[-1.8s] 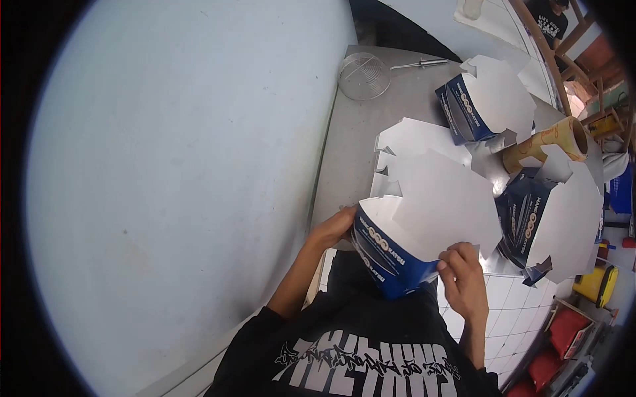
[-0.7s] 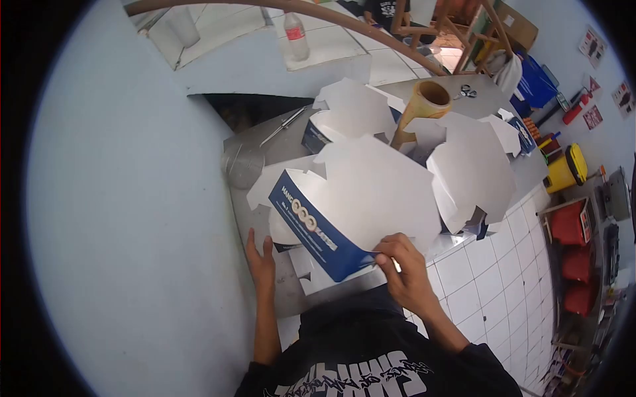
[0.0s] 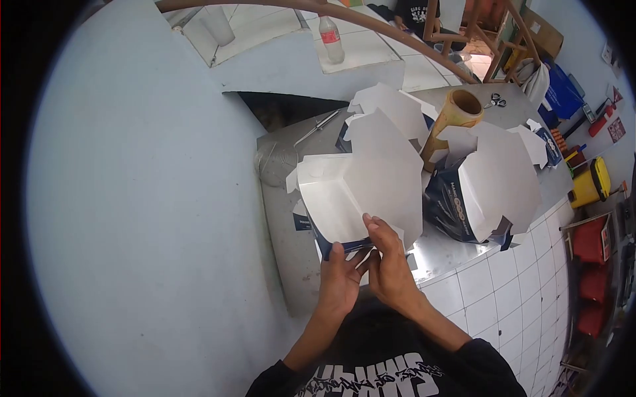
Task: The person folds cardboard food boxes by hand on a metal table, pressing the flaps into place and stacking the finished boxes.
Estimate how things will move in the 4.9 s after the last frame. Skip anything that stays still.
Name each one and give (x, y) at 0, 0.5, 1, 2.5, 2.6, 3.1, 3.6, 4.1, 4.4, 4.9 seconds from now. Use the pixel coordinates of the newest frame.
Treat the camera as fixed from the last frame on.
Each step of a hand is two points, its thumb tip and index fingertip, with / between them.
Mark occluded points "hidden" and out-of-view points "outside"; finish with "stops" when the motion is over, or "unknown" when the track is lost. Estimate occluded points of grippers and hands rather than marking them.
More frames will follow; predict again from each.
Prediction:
blue and white cardboard food box: (358, 191) (321, 192) (261, 192) (306, 279) (306, 279) (326, 287) (344, 311) (342, 310) (358, 311) (357, 312)
blue and white cardboard food box: (492, 181) (492, 181) (497, 174) (389, 226) (387, 230) (389, 256) (369, 260) (361, 257) (357, 252) (348, 247)
left hand: (337, 246)/(349, 230) (327, 249)/(323, 239) (283, 254)/(271, 239) (373, 298)/(349, 269) (352, 299)/(324, 272) (310, 270)/(306, 257) (317, 279)/(325, 274) (321, 281)/(307, 259) (356, 301)/(353, 278) (360, 284)/(361, 263)
right hand: (369, 257)/(368, 226) (362, 308)/(338, 283) (465, 225)/(472, 223) (356, 293)/(357, 287) (370, 303)/(371, 297) (389, 315)/(392, 310) (365, 312)/(375, 301) (358, 293)/(371, 281) (352, 290)/(363, 270) (368, 278)/(366, 266)

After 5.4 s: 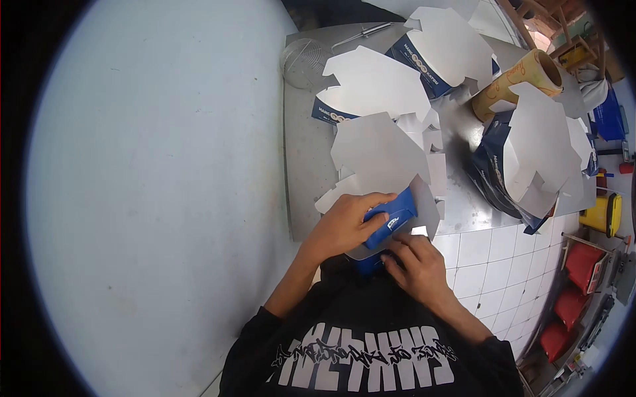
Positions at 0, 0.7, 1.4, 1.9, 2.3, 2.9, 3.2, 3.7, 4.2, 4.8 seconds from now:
blue and white cardboard food box: (373, 179) (377, 191) (382, 193) (377, 197) (379, 196) (381, 198) (382, 197) (379, 200) (380, 202) (404, 205)
left hand: (384, 217)/(392, 197) (389, 242)/(399, 222) (393, 253)/(395, 237) (401, 242)/(398, 231) (402, 241)/(399, 226) (402, 248)/(409, 233) (402, 248)/(408, 236) (401, 256)/(412, 240) (403, 259)/(412, 249) (382, 207)/(378, 186)
right hand: (389, 257)/(394, 247) (382, 265)/(394, 260) (391, 274)/(393, 265) (392, 278)/(395, 271) (401, 278)/(397, 272) (405, 283)/(396, 270) (406, 281)/(395, 269) (408, 285)/(392, 267) (406, 287)/(389, 270) (405, 272)/(405, 264)

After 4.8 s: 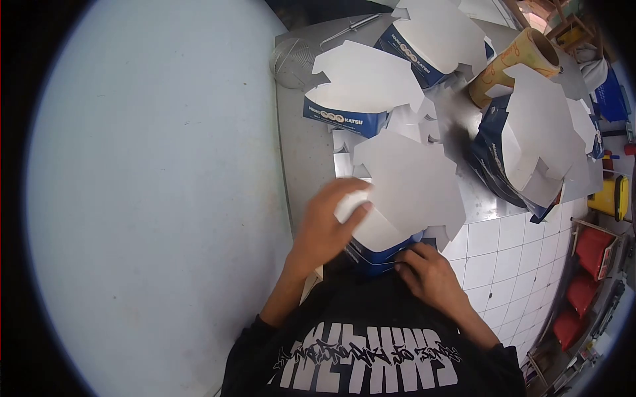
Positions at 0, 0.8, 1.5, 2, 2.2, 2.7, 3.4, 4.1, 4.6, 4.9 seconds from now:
blue and white cardboard food box: (370, 268) (373, 261) (370, 259) (370, 256) (370, 256) (366, 257) (359, 250) hidden hidden hidden
left hand: (369, 203)/(366, 181) (344, 211)/(339, 190) (349, 219)/(339, 192) (354, 220)/(341, 193) (354, 221)/(339, 193) (352, 201)/(353, 185) (347, 200)/(353, 192) (412, 244)/(409, 223) (408, 251)/(410, 242) (407, 254)/(410, 240)
right hand: (401, 268)/(401, 260) (423, 243)/(422, 221) (418, 248)/(413, 238) (419, 240)/(419, 237) (418, 240)/(417, 233) (414, 244)/(412, 235) (413, 247)/(412, 235) (422, 251)/(425, 235) (415, 256)/(426, 243) (414, 258)/(424, 246)

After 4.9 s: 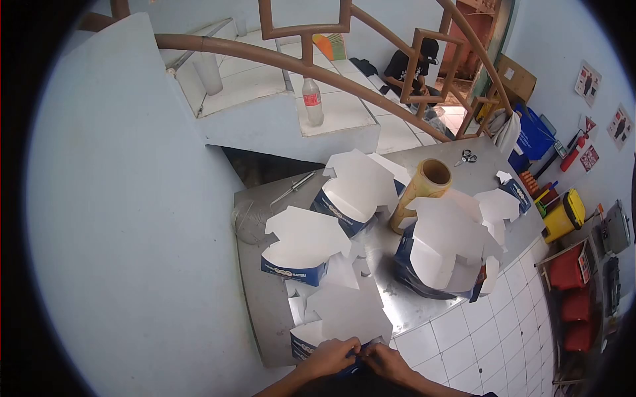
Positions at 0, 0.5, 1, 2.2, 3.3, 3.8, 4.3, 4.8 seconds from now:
blue and white cardboard food box: hidden hidden hidden (348, 349) (339, 355) (333, 365) (340, 361) (345, 356)
blue and white cardboard food box: (340, 324) (337, 323) (340, 324) (345, 315) (337, 320) (332, 355) (342, 354) (345, 350)
blue and white cardboard food box: (445, 244) (445, 244) (445, 244) (450, 238) (422, 240) (341, 312) (344, 317) (345, 316)
left hand: (356, 359)/(356, 349) (355, 357)/(354, 349) (352, 358)/(352, 349) (337, 350)/(332, 331) (324, 351)/(304, 329) (319, 360)/(305, 337) (318, 344)/(304, 326) (324, 335)/(315, 315)
right hand: (363, 360)/(367, 350) (363, 359)/(366, 353) (363, 360)/(366, 355) (431, 285)/(437, 272) (389, 305)/(389, 295) (325, 340)/(324, 333) (387, 342)/(381, 320) (383, 335)/(380, 318)

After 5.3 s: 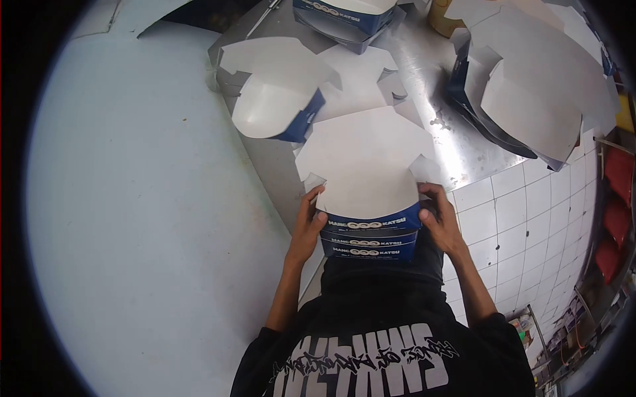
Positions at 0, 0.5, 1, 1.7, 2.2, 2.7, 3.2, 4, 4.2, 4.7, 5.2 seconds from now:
blue and white cardboard food box: (366, 253) (366, 252) (365, 252) (373, 245) (396, 238) (392, 243) (383, 242) (368, 243) stops
blue and white cardboard food box: (368, 241) (366, 239) (364, 240) (372, 236) (395, 230) (393, 235) (385, 232) (368, 231) stops
blue and white cardboard food box: (366, 171) (363, 174) (364, 179) (365, 181) (368, 174) (368, 170) (366, 169) (369, 168) (372, 167) (372, 167) (365, 213)
blue and white cardboard food box: (542, 94) (542, 94) (542, 94) (542, 94) (542, 94) (542, 94) (542, 94) (542, 94) (562, 90) (589, 63) (360, 128)
left hand: (324, 212)/(321, 187) (313, 206)/(318, 186) (313, 205)/(319, 186) (332, 207)/(326, 182) (429, 203)/(423, 182) (427, 203)/(423, 177) (427, 211)/(427, 185) (349, 187)/(341, 165) (319, 200)/(313, 184) (308, 216)/(303, 198) (329, 201)/(324, 183)
right hand: (417, 212)/(416, 186) (415, 212)/(418, 198) (413, 225)/(417, 219) (418, 235)/(419, 227) (437, 219)/(438, 201) (408, 254)/(430, 192) (405, 249)/(429, 188) (546, 193)/(562, 180) (550, 166)/(559, 152) (597, 240)/(608, 239) (425, 195)/(436, 179)

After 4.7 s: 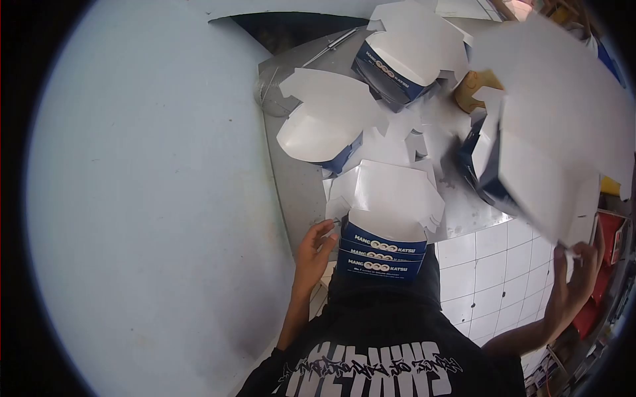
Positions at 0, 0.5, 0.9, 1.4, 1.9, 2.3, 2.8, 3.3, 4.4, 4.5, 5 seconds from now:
blue and white cardboard food box: (386, 210) (377, 244) (382, 247) (382, 248) (382, 249) (381, 250) (381, 252) stops
blue and white cardboard food box: (552, 139) (410, 177) (385, 190) (385, 186) (383, 186) (382, 186) (382, 184) (384, 187) (391, 188) (393, 188) (386, 187)
left hand: (335, 236)/(331, 221) (355, 227)/(347, 213) (353, 226)/(342, 213) (361, 217)/(350, 197) (357, 218)/(351, 197) (359, 218)/(350, 194) (359, 214)/(352, 196) (356, 219)/(354, 217) (374, 206)/(367, 197) (412, 191)/(403, 181) (432, 199)/(419, 203)
right hand: (563, 250)/(572, 248) (435, 229)/(445, 218) (416, 225)/(427, 206) (430, 227)/(433, 216) (432, 227)/(435, 219) (430, 223)/(432, 220) (432, 223)/(431, 221) (433, 222)/(432, 220) (429, 236)/(431, 232) (429, 237)/(431, 232) (437, 225)/(434, 215)

